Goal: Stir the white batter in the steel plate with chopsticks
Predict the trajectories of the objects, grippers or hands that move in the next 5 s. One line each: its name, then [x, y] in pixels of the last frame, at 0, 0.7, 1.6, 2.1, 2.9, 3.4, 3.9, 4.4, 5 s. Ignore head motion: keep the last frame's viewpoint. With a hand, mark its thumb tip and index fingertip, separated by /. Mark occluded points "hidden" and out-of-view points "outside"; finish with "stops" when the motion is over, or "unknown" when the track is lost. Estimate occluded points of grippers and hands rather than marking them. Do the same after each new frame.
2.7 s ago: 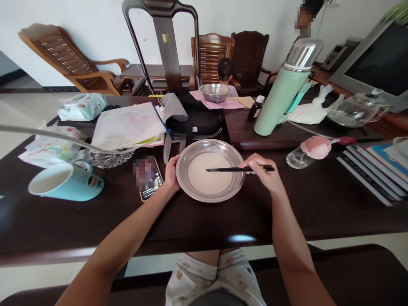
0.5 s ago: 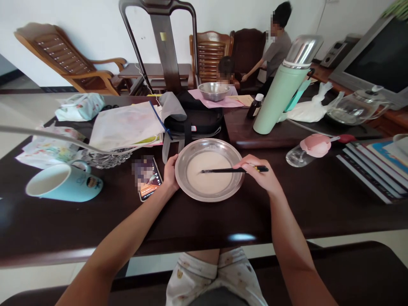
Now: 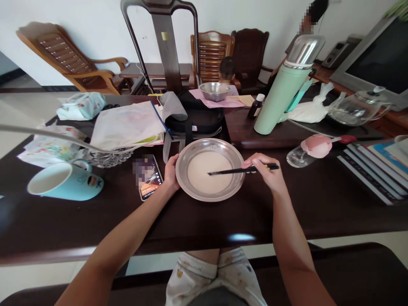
pair of black chopsticks: [244, 170] [239, 169] [240, 175] [233, 173] [232, 171] [241, 169] [242, 175] [232, 173] [242, 175]
right hand: [249, 159]/[241, 166] [246, 161]/[238, 168] [246, 162]/[238, 169] [240, 166]/[234, 172] [241, 166]/[235, 170] [247, 160]/[240, 167] [247, 162]/[239, 170] [241, 167]/[234, 172] [247, 162]/[238, 171]

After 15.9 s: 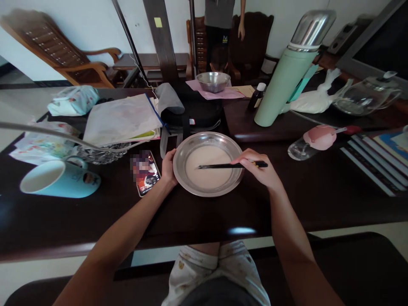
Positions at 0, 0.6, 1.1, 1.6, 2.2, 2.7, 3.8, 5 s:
pair of black chopsticks: [233, 166] [243, 166] [234, 169] [233, 164] [243, 168] [234, 170] [241, 169] [244, 164]
right hand: [240, 160]/[234, 166] [248, 154]/[239, 163] [242, 159]/[234, 168] [240, 160]/[234, 166] [249, 154]/[240, 163] [241, 161]/[234, 168] [248, 155]/[238, 165] [252, 151]/[242, 160]

